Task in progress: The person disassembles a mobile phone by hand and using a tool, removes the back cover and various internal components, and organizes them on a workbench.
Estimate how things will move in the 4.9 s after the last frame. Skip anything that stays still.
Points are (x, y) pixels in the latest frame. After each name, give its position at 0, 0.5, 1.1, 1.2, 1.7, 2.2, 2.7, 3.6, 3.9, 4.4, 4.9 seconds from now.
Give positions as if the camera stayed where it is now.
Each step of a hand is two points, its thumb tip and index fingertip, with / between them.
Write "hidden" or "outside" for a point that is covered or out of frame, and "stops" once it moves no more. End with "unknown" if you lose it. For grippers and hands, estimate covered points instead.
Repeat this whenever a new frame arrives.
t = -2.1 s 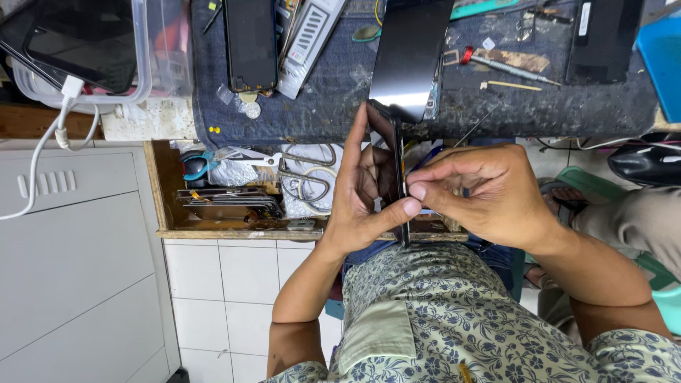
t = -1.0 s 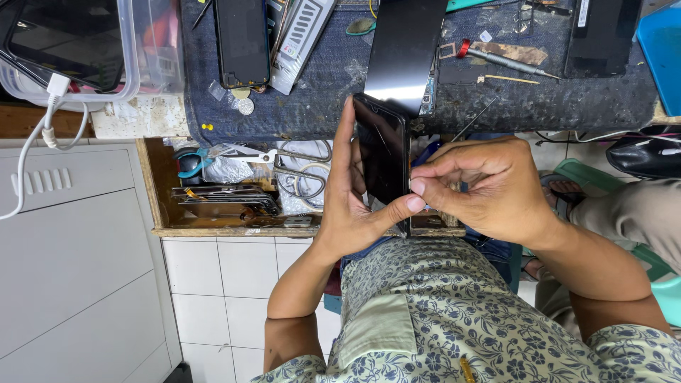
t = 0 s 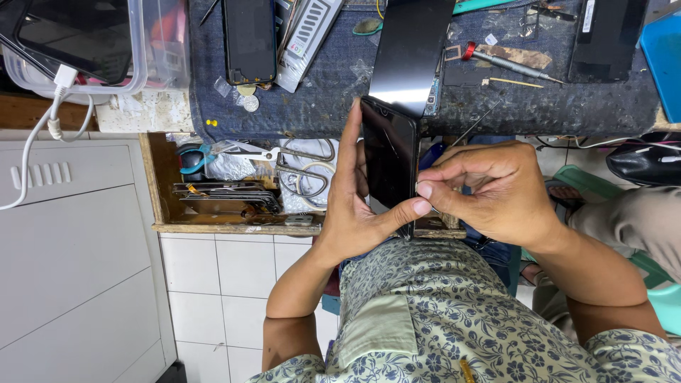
opened phone body with exposed battery: (390, 162) (391, 164) (392, 164) (392, 165) (402, 178) (383, 159) (395, 179) stops
left hand: (427, 206)/(352, 110) (429, 208)/(354, 110) (427, 208)/(354, 110) (427, 208)/(355, 110) (412, 207)/(383, 111) (400, 182)/(337, 101) (416, 213)/(356, 109) (428, 211)/(372, 112) (431, 210)/(374, 111) (429, 211)/(372, 114) (425, 211)/(369, 112)

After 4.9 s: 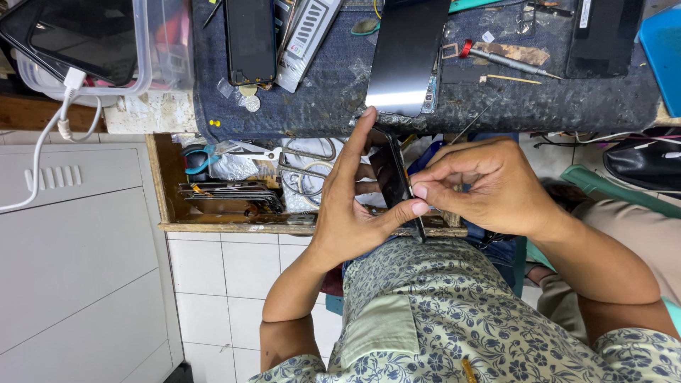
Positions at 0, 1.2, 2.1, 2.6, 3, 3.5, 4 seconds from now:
opened phone body with exposed battery: (395, 179) (326, 175) (286, 169) (321, 158) (296, 161) (307, 160) (318, 159)
blue phone back cover: (250, 38) (250, 38) (293, 1) (364, 50) (361, 83) (361, 93) (366, 114)
left hand: (426, 210)/(370, 112) (334, 193)/(317, 126) (242, 193)/(292, 124) (274, 170)/(336, 119) (281, 199)/(302, 119) (296, 198)/(319, 130) (304, 197)/(323, 125)
right hand: (424, 190)/(419, 182) (384, 175)/(377, 143) outside/(354, 13) (403, 63)/(418, 68) (409, 102)/(415, 112) (416, 123)/(394, 113) (399, 165)/(376, 112)

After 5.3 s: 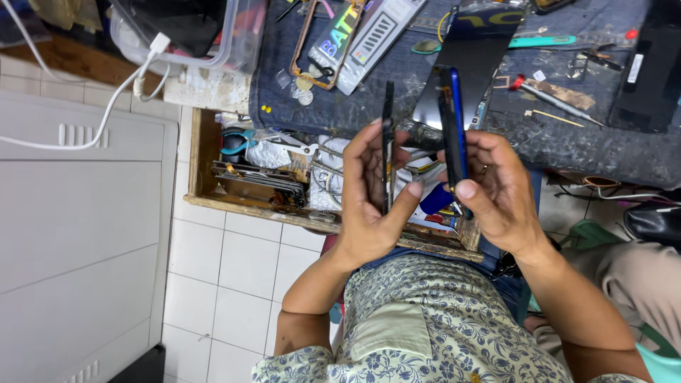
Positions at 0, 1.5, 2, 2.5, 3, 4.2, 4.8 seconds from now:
opened phone body with exposed battery: (387, 149) (426, 145) (432, 185) (442, 185) (449, 194) (454, 205) (445, 197)
blue phone back cover: (454, 138) (403, 159) (414, 197) (436, 194) (457, 198) (471, 205) (447, 200)
left hand: (421, 188)/(379, 129) (413, 187)/(399, 131) (402, 235)/(408, 139) (420, 246)/(415, 143) (425, 250)/(426, 148) (424, 255)/(425, 163) (399, 249)/(431, 164)
right hand: (459, 185)/(461, 136) (422, 225)/(434, 176) (470, 177)/(480, 151) (478, 161)/(483, 147) (430, 198)/(443, 154) (429, 214)/(456, 155) (515, 177)/(533, 144)

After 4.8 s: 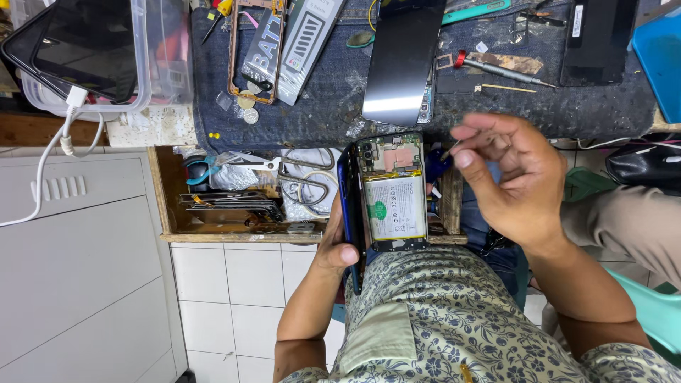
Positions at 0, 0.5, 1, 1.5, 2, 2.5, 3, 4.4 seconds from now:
opened phone body with exposed battery: (394, 191) (397, 187) (443, 161) (431, 165) (429, 166) (425, 172) (415, 171) (487, 143)
blue phone back cover: (351, 216) (349, 211) (263, 5) (302, 58) stops
left hand: (353, 255)/(379, 158) (350, 249)/(367, 157) (300, 45)/outside (411, 165)/(420, 153) (418, 166)/(428, 146) (415, 151)/(420, 142) (420, 163)/(383, 88) (427, 24)/outside
right hand: (461, 155)/(471, 119) (421, 210)/(422, 152) (461, 190)/(473, 131) (448, 195)/(463, 136) (436, 199)/(454, 141) (430, 201)/(445, 144) (433, 200)/(449, 145) (498, 179)/(526, 120)

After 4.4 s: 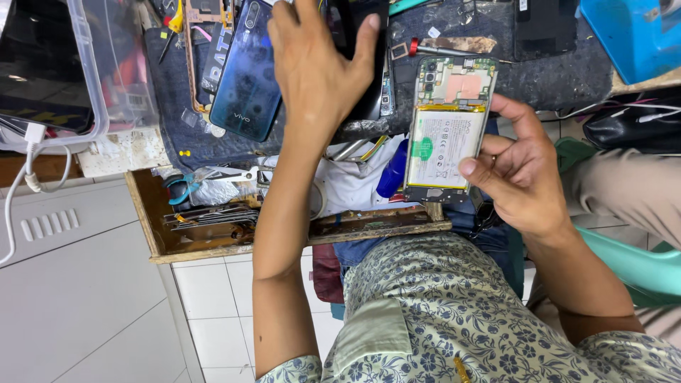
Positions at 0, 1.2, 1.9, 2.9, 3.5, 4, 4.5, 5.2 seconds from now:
opened phone body with exposed battery: (449, 130) (500, 121) (500, 129) (488, 145) (470, 150) (453, 156) stops
blue phone back cover: (247, 72) (247, 72) (247, 72) (247, 72) (247, 72) (247, 72) (249, 60) (282, 103)
black screen panel stacked on a phone chassis: (367, 59) (370, 12) outside outside outside outside stops
left hand: (371, 20)/outside (389, 39)/outside outside (246, 5)/outside (242, 11)/outside (233, 39)/outside (272, 104)/(182, 36) (292, 154)/(249, 125)
right hand: (465, 164)/(484, 102) (506, 158)/(538, 103) (510, 161)/(539, 108) (504, 174)/(529, 119) (487, 178)/(509, 125) (470, 183)/(487, 129) (462, 184)/(475, 128) (466, 182)/(480, 125)

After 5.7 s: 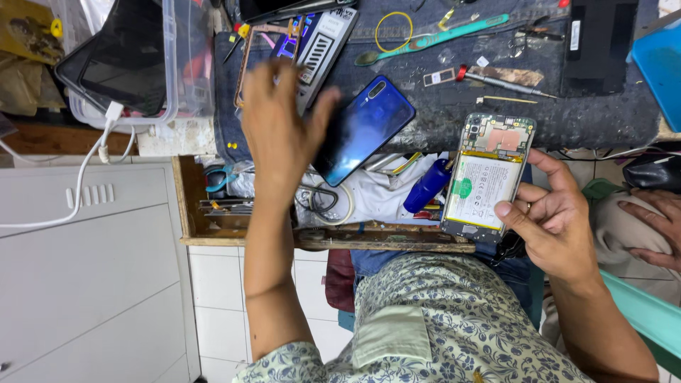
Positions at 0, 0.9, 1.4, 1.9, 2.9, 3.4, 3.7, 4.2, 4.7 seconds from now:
battery package: (317, 51) (317, 38) (357, 62) (362, 77) (214, 32) hidden hidden hidden hidden
left hand: (339, 101)/(305, 73) (304, 75)/(298, 65) (331, 106)/(326, 91) (333, 115)/(326, 102) (234, 86)/(228, 88) unknown

